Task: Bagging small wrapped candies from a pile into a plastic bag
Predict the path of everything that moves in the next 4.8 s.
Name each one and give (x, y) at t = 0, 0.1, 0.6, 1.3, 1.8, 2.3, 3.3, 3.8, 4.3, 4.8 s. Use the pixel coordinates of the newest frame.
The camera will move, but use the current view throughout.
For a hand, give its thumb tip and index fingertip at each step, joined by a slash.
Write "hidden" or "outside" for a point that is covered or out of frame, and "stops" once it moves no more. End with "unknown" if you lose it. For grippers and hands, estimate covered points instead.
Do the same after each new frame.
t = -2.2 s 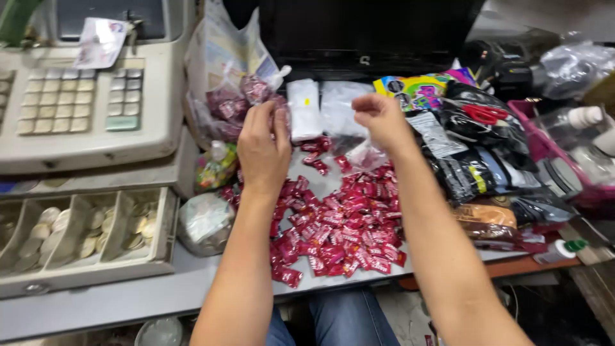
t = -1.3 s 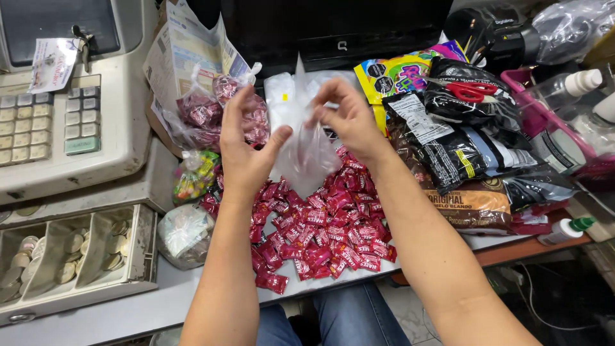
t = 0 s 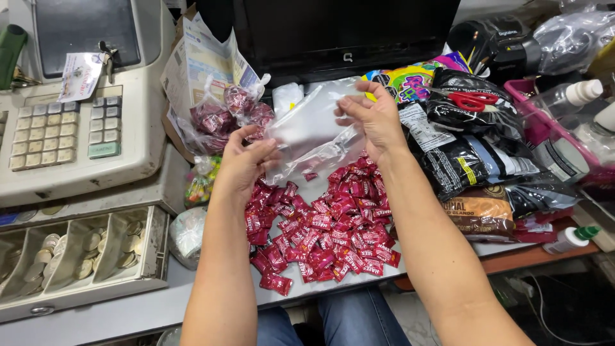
clear plastic bag: (312, 135) (309, 133) (305, 145) (299, 153) (299, 157) (301, 146) (297, 151) (283, 135) (290, 142) (288, 152)
left hand: (275, 143)/(253, 128) (276, 144)/(257, 130) (267, 129)/(246, 118) (273, 130)/(250, 115) (293, 142)/(290, 140) (274, 131)/(269, 138) (277, 144)/(274, 146) (250, 144)/(258, 145) (261, 140)/(260, 120) (259, 137)/(263, 128)
right hand: (340, 99)/(357, 84) (340, 99)/(359, 84) (333, 107)/(354, 91) (308, 130)/(331, 101) (293, 145)/(304, 111) (311, 125)/(327, 113) (311, 137)/(322, 124) (316, 156)/(318, 133) (300, 168)/(303, 159) (320, 168)/(320, 155)

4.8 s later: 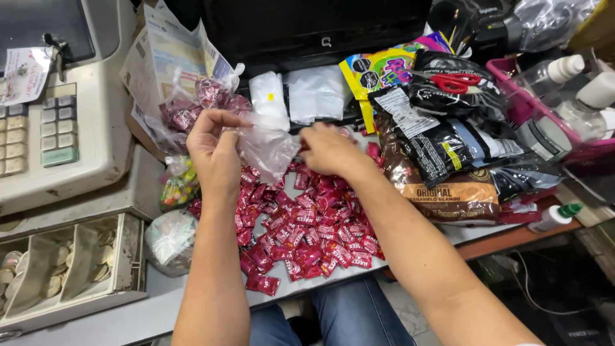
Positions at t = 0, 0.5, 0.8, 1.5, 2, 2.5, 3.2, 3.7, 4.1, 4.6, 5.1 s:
clear plastic bag: (266, 147) (261, 143) (254, 135) (249, 137) (255, 137) (267, 145) (281, 131) (284, 136) (283, 137) (273, 133) (287, 140)
red wrapped candy: hidden hidden hidden hidden hidden hidden (315, 149) (300, 97) hidden hidden hidden
left hand: (234, 132)/(237, 122) (227, 124)/(225, 122) (217, 126)/(238, 124) (222, 130)/(233, 116) (231, 133)/(238, 112) (254, 139)/(258, 110) (268, 137)/(250, 98) (272, 137)/(253, 99) (277, 139)/(254, 96) (266, 137)/(238, 96) (283, 143)/(265, 100)
right hand: (303, 161)/(303, 147) (312, 164)/(311, 148) (320, 187)/(326, 135) (329, 179)/(321, 144) (346, 149)/(332, 144) (265, 133)/(262, 123) (314, 160)/(312, 148) (305, 101)/(307, 87) (309, 102)/(304, 95) (321, 144)/(317, 142) (290, 111)/(295, 97)

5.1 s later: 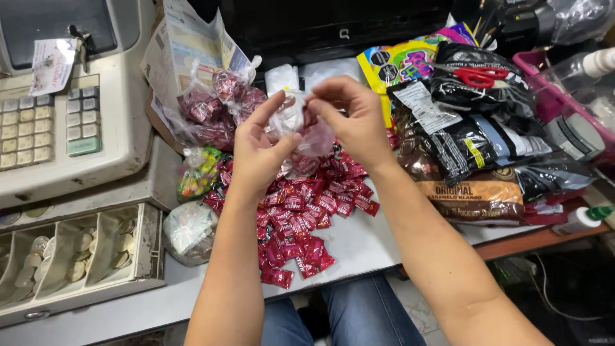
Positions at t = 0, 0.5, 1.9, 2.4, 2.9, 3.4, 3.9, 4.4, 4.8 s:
clear plastic bag: (303, 133) (277, 119) (301, 131) (293, 129) (296, 131) (296, 132) (298, 128) (306, 135) (297, 132)
small bunch of red wrapped candies: hidden (325, 140) (319, 97) (314, 105) (309, 115) (313, 112) hidden hidden hidden
left hand: (299, 135)/(281, 92) (267, 117)/(230, 78) (302, 150)/(288, 111) (296, 135)/(274, 95) (299, 136)/(279, 94) (300, 136)/(280, 96) (298, 134)/(269, 86) (294, 136)/(276, 90) (284, 131)/(262, 89)
right hand: (307, 104)/(313, 89) (324, 153)/(322, 137) (329, 101)/(320, 79) (316, 115)/(312, 89) (316, 113)/(303, 93) (301, 119)/(296, 109) (354, 135)/(353, 121) (335, 143)/(330, 132) (345, 126)/(340, 114)

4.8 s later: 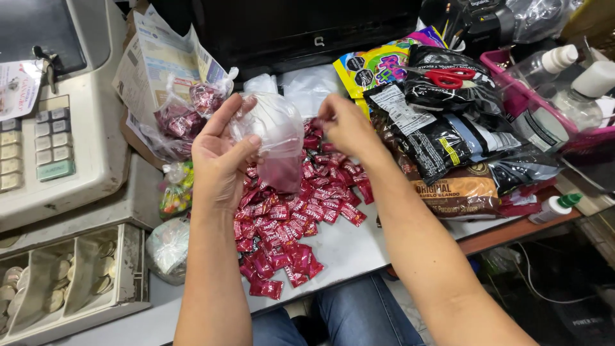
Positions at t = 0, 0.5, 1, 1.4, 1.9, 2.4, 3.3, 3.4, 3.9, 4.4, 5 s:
left hand: (262, 139)/(238, 98) (275, 143)/(250, 98) (268, 139)/(243, 100) (256, 134)/(225, 92) (267, 143)/(240, 97) (265, 140)/(239, 97) (271, 142)/(246, 98) stops
right hand: (325, 130)/(319, 118) (327, 103)/(328, 87) (365, 154)/(362, 150) (342, 149)/(334, 150) (312, 130)/(302, 96) (351, 169)/(340, 157) (288, 112)/(284, 93) (319, 127)/(313, 107) (349, 157)/(342, 156) (297, 117)/(303, 109) (344, 169)/(338, 162)

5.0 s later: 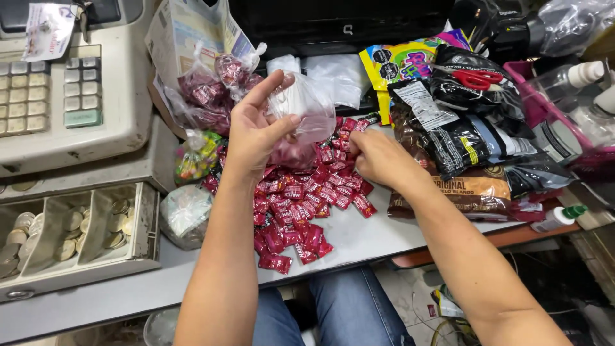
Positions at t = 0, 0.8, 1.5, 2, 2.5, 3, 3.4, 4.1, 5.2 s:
red wrapped candy: hidden hidden (338, 125) (344, 110) (327, 97) hidden hidden hidden hidden
red wrapped candy: hidden hidden hidden (369, 150) (369, 150) (369, 150) (371, 163) (352, 93) hidden
right hand: (359, 160)/(353, 151) (309, 76)/(313, 70) (344, 135)/(339, 127) (356, 107)/(343, 102) (330, 101)/(314, 78) (350, 124)/(346, 106) (360, 164)/(355, 149) (340, 96)/(363, 92) (337, 95)/(355, 94)

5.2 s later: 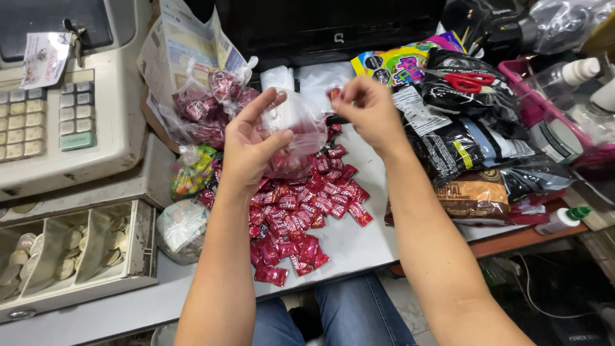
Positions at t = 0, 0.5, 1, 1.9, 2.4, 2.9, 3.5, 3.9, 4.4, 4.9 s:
red wrapped candy: hidden hidden hidden (328, 118) (301, 113) hidden hidden hidden hidden hidden
left hand: (294, 134)/(272, 90) (295, 135)/(274, 91) (297, 136)/(276, 92) (291, 136)/(271, 92) (300, 136)/(281, 93) (283, 131)/(259, 88) (291, 134)/(269, 90) (280, 127)/(254, 84) (287, 131)/(262, 88) (298, 136)/(276, 90)
right hand: (327, 104)/(344, 102) (336, 144)/(335, 133) (325, 106)/(342, 102) (329, 122)/(328, 114) (303, 114)/(299, 101) (321, 145)/(319, 135) (314, 112)/(316, 102) (336, 168)/(333, 159) (334, 163)/(329, 152) (311, 110)/(313, 99)

